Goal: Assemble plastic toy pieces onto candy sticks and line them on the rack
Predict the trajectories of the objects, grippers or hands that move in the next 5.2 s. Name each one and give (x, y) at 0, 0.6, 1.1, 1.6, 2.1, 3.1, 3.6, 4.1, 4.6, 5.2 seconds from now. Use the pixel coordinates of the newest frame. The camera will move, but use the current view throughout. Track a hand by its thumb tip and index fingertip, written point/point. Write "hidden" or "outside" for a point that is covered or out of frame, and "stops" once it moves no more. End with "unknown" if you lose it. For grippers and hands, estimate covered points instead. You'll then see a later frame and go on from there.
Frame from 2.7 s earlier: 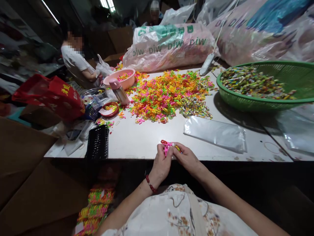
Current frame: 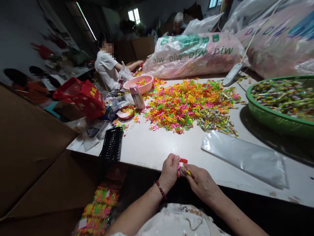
pink toy bicycle with red wheels: (181, 167) (184, 163) (181, 158) stops
green wrapped candy stick: (184, 170) (189, 168) (190, 165) stops
yellow toy bicycle: hidden hidden hidden hidden hidden (165, 127) (153, 127) (153, 128) (153, 130) (176, 157)
yellow wrapped candy stick: (188, 173) (192, 170) (208, 164) (210, 170) (203, 166) (204, 165) (203, 166) (203, 167) (204, 166) (196, 163)
left hand: (180, 156)/(179, 163) (183, 154)/(181, 161) (178, 138)/(181, 137) (167, 132)/(167, 135) (151, 132)/(151, 130) (170, 135)/(172, 133) (155, 129)/(153, 131) (138, 122)/(136, 122) (153, 129)/(149, 130) (177, 151)/(175, 148)
right hand: (186, 172)/(183, 177) (183, 166)/(188, 175) (201, 160)/(199, 164) (201, 166)/(201, 171) (197, 164)/(197, 170) (200, 164)/(198, 168) (200, 166)/(197, 169) (199, 166)/(197, 169) (203, 168)/(198, 167) (198, 162)/(194, 162)

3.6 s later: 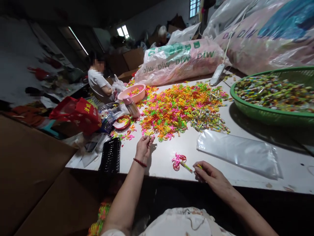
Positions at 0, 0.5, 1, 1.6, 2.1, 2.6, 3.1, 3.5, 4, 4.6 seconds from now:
yellow toy bicycle: (149, 134) (149, 135) (149, 136) (171, 163) (184, 167) (182, 164) (184, 168) (185, 169) stops
yellow wrapped candy stick: (199, 167) (199, 168) (199, 166) (190, 165) (193, 172) (192, 167) (190, 170) (191, 171) (192, 174) (193, 171)
left hand: (151, 135)/(148, 138) (134, 131)/(132, 130) (149, 136)/(146, 137) (171, 155)/(170, 152) (184, 160)/(181, 154) (181, 158)/(178, 155) (180, 156)/(180, 160) (181, 157)/(180, 162) (185, 160)/(183, 161) (184, 159)/(184, 163)
right hand: (196, 166)/(194, 170) (195, 167)/(194, 171) (198, 168)/(195, 168) (191, 163)/(189, 164) (184, 174)/(183, 175) (192, 163)/(190, 169) (191, 165)/(191, 174) (192, 166)/(194, 175) (191, 168)/(193, 177) (192, 165)/(193, 175)

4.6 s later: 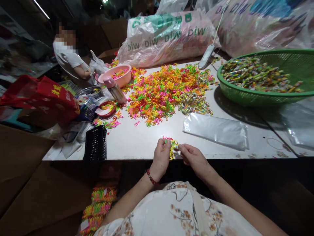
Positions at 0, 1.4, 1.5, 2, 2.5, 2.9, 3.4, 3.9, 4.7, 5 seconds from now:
yellow toy bicycle: (173, 149) (182, 139) stops
yellow wrapped candy stick: (179, 150) hidden hidden (197, 144) stops
orange toy bicycle with green wheels: hidden (147, 119) (146, 122) (142, 136) (154, 144) (158, 144) (158, 145) (159, 145) (162, 141) (174, 136)
wrapped candy stick: hidden hidden hidden (188, 105) (169, 142) (170, 142) (171, 144) (172, 145) (174, 143) (184, 140)
left hand: (170, 140)/(171, 144) (151, 122)/(148, 121) (150, 125)/(146, 124) (147, 131)/(145, 132) (156, 132)/(158, 138) (160, 134)/(161, 139) (160, 135)/(161, 141) (162, 134)/(162, 141) (159, 133)/(165, 138) (159, 134)/(161, 138)
right hand: (178, 145)/(178, 154) (178, 121)/(178, 121) (178, 115)/(178, 115) (186, 112)/(186, 112) (165, 142)/(166, 145) (167, 144)/(167, 150) (167, 146)/(166, 145) (168, 145)/(168, 144) (172, 144)/(172, 143) (182, 137)/(180, 136)

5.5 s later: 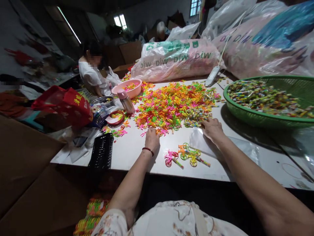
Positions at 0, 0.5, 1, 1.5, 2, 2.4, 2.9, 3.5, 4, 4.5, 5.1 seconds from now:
orange toy bicycle with red wheel: (153, 130) (150, 141) (158, 150) (168, 155) (170, 156) (172, 162) (188, 149) stops
wrapped candy stick: (205, 121) (183, 144) (171, 151) (174, 154) (175, 157) (176, 165) (199, 156) hidden hidden hidden hidden
pink toy bicycle with red and yellow wheels: hidden (153, 150) (153, 150) (153, 150) (153, 150) (153, 150) (156, 146) (158, 149) (169, 158) (170, 160) (168, 161)
wrapped candy stick: hidden hidden hidden hidden hidden hidden hidden (194, 130) (179, 156) (179, 162) (175, 158)
left hand: (159, 135)/(158, 133) (153, 143)/(149, 143) (158, 142)/(157, 145) (166, 147)/(166, 149) (168, 148)/(168, 147) (169, 151)/(171, 153) (158, 148)/(155, 146) (158, 146)/(155, 146) (166, 155)/(166, 154) (169, 153)/(167, 154) (166, 150)/(164, 152)
right hand: (201, 125)/(201, 125) (182, 146)/(180, 144) (170, 152)/(168, 153) (173, 156)/(172, 157) (173, 158)/(173, 159) (175, 167)/(173, 168) (202, 130)/(200, 131) (192, 133)/(191, 127) (180, 157)/(180, 154) (173, 161)/(172, 158) (176, 158)/(174, 156)

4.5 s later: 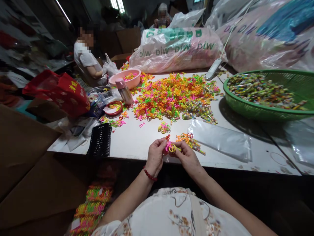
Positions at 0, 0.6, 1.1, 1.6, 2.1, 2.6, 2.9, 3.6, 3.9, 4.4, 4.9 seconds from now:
pink toy bicycle with red and yellow wheels: (170, 146) (167, 147) (169, 149) (170, 149) (183, 119) stops
wrapped candy stick: (178, 149) (173, 146) (173, 149) (172, 153) hidden hidden hidden hidden hidden hidden hidden
pink toy bicycle with green and yellow wheels: (162, 128) (162, 128) (162, 128) (162, 128) (162, 128) (151, 132) (149, 131) (161, 137) (164, 139) (170, 147) (171, 150)
wrapped candy stick: hidden hidden hidden hidden hidden (197, 113) (200, 107) (179, 131) (167, 144) (174, 146) (174, 148)
left hand: (168, 141)/(166, 142) (165, 138)/(163, 140) (166, 140)/(165, 142) (167, 140)/(167, 145) (161, 127)/(160, 127) (153, 132)/(152, 131) (153, 134)/(153, 133) (159, 133)/(163, 137) (163, 137)/(163, 139) (170, 140)/(168, 147) (171, 142)/(168, 149)
right hand: (171, 148)/(171, 146) (174, 146)/(172, 144) (173, 149)/(172, 148) (171, 155)/(168, 155) (195, 116)/(195, 117) (197, 114)/(199, 113) (200, 110)/(199, 110) unknown

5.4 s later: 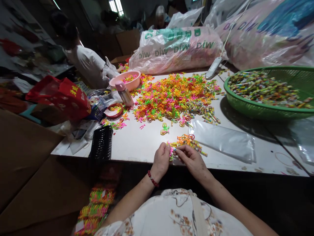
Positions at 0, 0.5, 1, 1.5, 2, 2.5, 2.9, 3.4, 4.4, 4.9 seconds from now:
pink toy bicycle with green and yellow wheels: (172, 152) (171, 152) (169, 134) stops
wrapped candy stick: (176, 151) (175, 153) (172, 133) (172, 132) stops
green toy bicycle: (165, 129) (165, 129) (165, 129) (164, 123) (151, 133) (164, 143) (164, 152) (167, 155) (169, 157) (182, 144)
wrapped candy stick: hidden hidden hidden hidden (172, 118) (170, 145) (172, 155) (172, 153) (172, 155) (188, 144)
left hand: (171, 145)/(168, 152) (168, 144)/(166, 152) (168, 134)/(166, 139) (166, 131)/(168, 128) (151, 133)/(150, 133) (163, 142)/(161, 137) (162, 139)/(162, 144) (165, 142)/(166, 147) (169, 144)/(166, 153) (167, 134)/(170, 138)
right hand: (176, 150)/(176, 152) (173, 153)/(172, 156) (192, 141)/(191, 143) (179, 125)/(178, 127) (170, 123)/(169, 121) (171, 149)/(165, 142) (169, 157)/(166, 149) (171, 152)/(171, 158) (172, 156)/(177, 165) (185, 145)/(186, 152)

